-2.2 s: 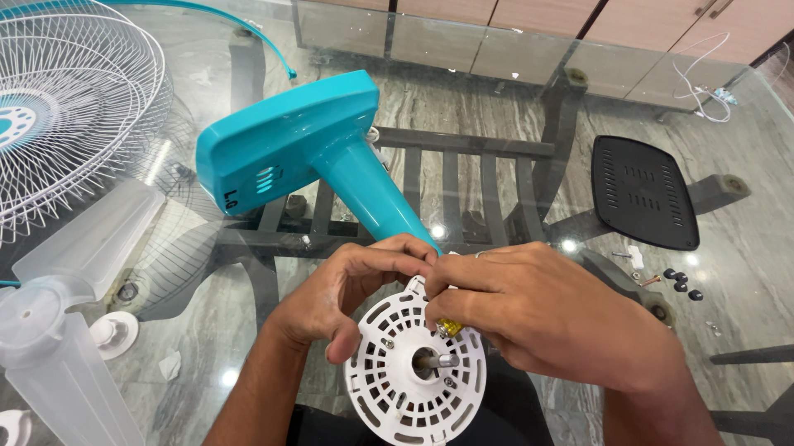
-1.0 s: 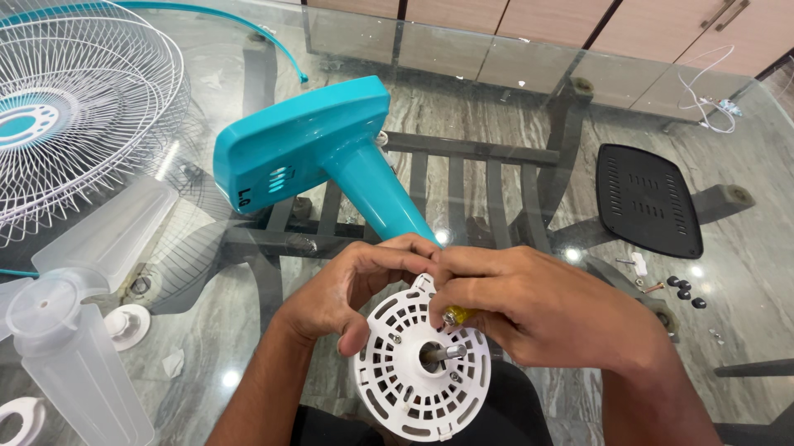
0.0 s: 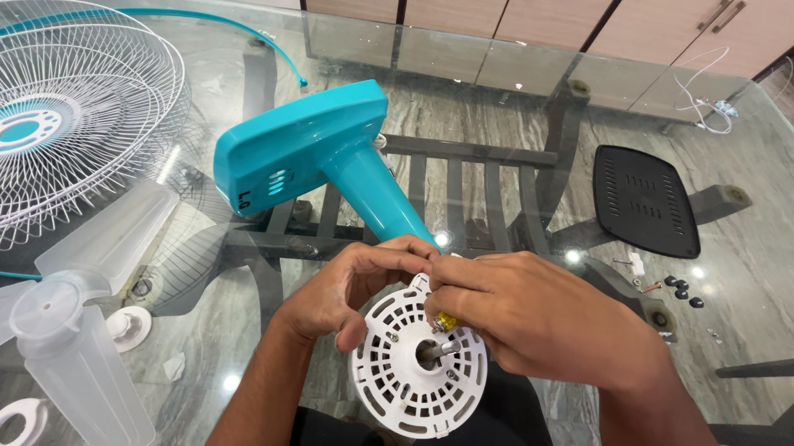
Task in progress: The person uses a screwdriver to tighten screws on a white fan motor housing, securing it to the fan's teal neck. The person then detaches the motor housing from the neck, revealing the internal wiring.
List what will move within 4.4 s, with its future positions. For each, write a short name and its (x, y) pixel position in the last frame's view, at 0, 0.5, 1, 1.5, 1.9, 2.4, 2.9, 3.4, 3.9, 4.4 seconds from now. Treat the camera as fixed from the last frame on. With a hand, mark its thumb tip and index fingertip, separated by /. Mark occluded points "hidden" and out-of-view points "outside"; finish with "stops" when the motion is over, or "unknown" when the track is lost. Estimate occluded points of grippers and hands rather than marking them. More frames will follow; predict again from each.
yellow-handled screwdriver: (447, 321) (459, 301) (451, 320) (464, 274) (524, 276) (507, 300) (491, 295) (474, 301) (473, 287) (475, 280)
right hand: (461, 332)/(433, 310) (453, 327)/(431, 311) (453, 325)/(437, 311) (435, 318)/(417, 272) (513, 294)/(499, 266) (513, 311)/(492, 279) (488, 307)/(479, 274) (495, 304)/(456, 253) (484, 298)/(474, 238) (492, 287)/(491, 240)

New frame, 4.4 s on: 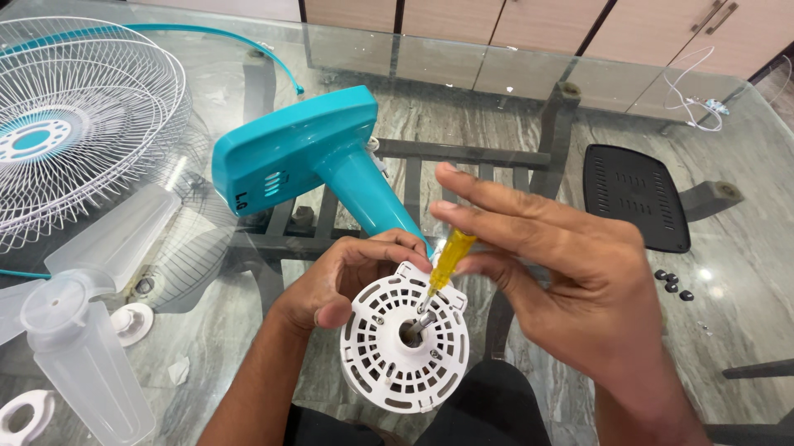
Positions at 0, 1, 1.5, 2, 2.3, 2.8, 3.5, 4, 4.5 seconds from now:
yellow-handled screwdriver: (449, 259) (453, 273) (446, 261) (447, 269) (450, 279) (490, 321) (504, 350) (471, 363) (438, 356)
teal fan stand with white motor housing: (366, 196) (364, 198) (363, 201) (361, 226) (351, 231) (370, 262) (387, 288) (388, 266) (390, 279)
left hand: (318, 316)/(421, 271) (313, 319)/(421, 270) (315, 310)/(419, 264) (317, 302)/(422, 254) (317, 308)/(426, 262) (297, 364)/(403, 253) (405, 409)/(386, 368) (360, 380)/(365, 338) (338, 381)/(318, 336)
right hand: (467, 267)/(462, 220) (458, 276)/(484, 234) (456, 260)/(446, 221) (449, 276)/(464, 212) (450, 306)/(476, 233) (450, 334)/(522, 294) (489, 351)/(535, 327) (445, 365)/(490, 351) (428, 364)/(435, 338)

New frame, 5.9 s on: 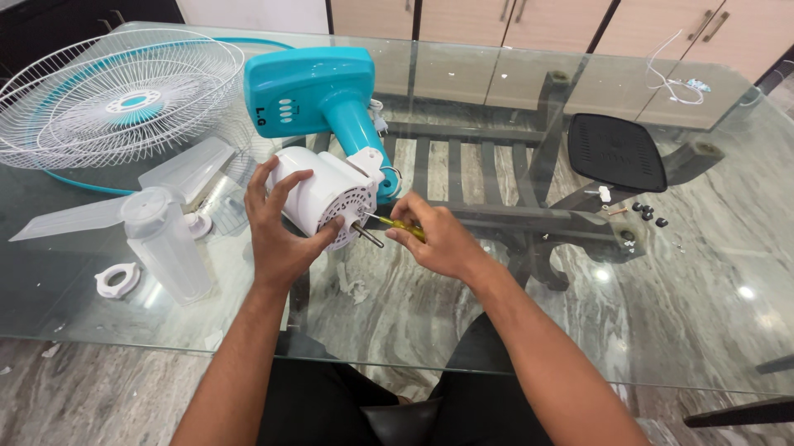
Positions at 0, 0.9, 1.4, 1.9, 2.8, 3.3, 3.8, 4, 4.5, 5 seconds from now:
yellow-handled screwdriver: (403, 228) (390, 222) (385, 223) (379, 226) (385, 231) (397, 223) (415, 202) (411, 201) (415, 223) (404, 220)
left hand: (342, 225)/(311, 179) (339, 227)/(372, 242) (340, 220)/(356, 227) (335, 220)/(359, 230) (336, 220)/(364, 228) (339, 219)/(367, 229) (347, 203)/(300, 129) (358, 209)/(303, 143) (355, 202)/(297, 159) (356, 201)/(299, 158)
right hand: (386, 232)/(397, 217) (388, 222)/(390, 217) (384, 226)/(389, 216) (383, 223)/(384, 228) (381, 224)/(383, 225) (384, 219)/(390, 217) (403, 209)/(404, 192) (403, 210)/(400, 190) (398, 223)/(405, 215) (391, 216)/(395, 227)

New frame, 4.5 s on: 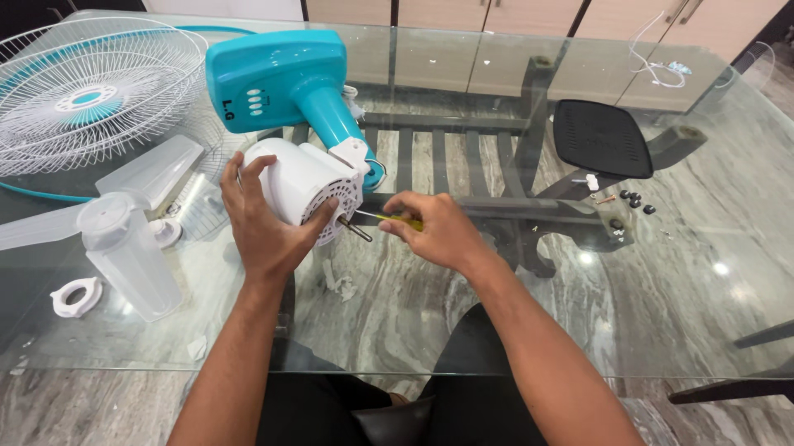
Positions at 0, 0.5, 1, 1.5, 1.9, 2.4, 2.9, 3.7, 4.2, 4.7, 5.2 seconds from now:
yellow-handled screwdriver: (399, 222) (388, 220) stops
right hand: (381, 223)/(388, 214) (373, 216)/(378, 227) (374, 217)/(377, 227) (374, 216)/(377, 229) (374, 216)/(378, 226) (368, 216)/(374, 216) (370, 221)/(375, 214) (370, 215)/(370, 208) (371, 224)/(374, 213) (370, 212)/(370, 221) (367, 220)/(370, 215)

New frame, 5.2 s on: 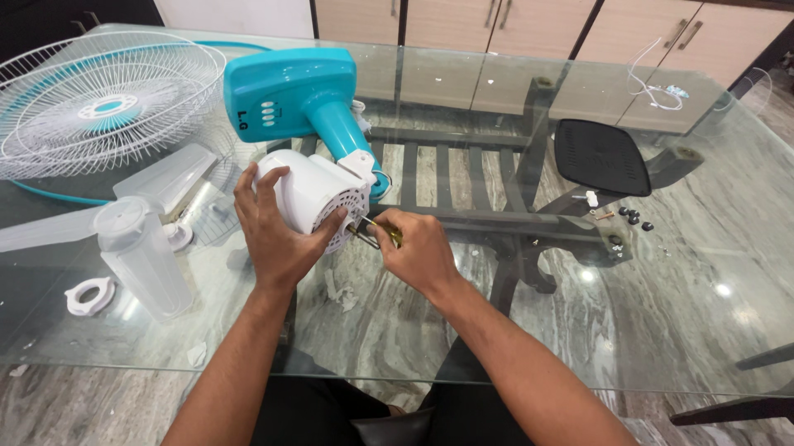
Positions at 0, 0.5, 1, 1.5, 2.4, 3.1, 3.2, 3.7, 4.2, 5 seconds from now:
yellow-handled screwdriver: (390, 232) (388, 228) (396, 228) (390, 227) (388, 227) (392, 233) (395, 232) (393, 230) (392, 232) (491, 197)
right hand: (372, 230)/(375, 225) (379, 219)/(376, 233) (378, 226)/(381, 215) (378, 221)/(377, 226) (377, 220)/(377, 236) (376, 230)/(380, 228) (378, 228)/(382, 227) (376, 228)/(377, 230) (374, 229)/(375, 235) (469, 187)/(479, 192)

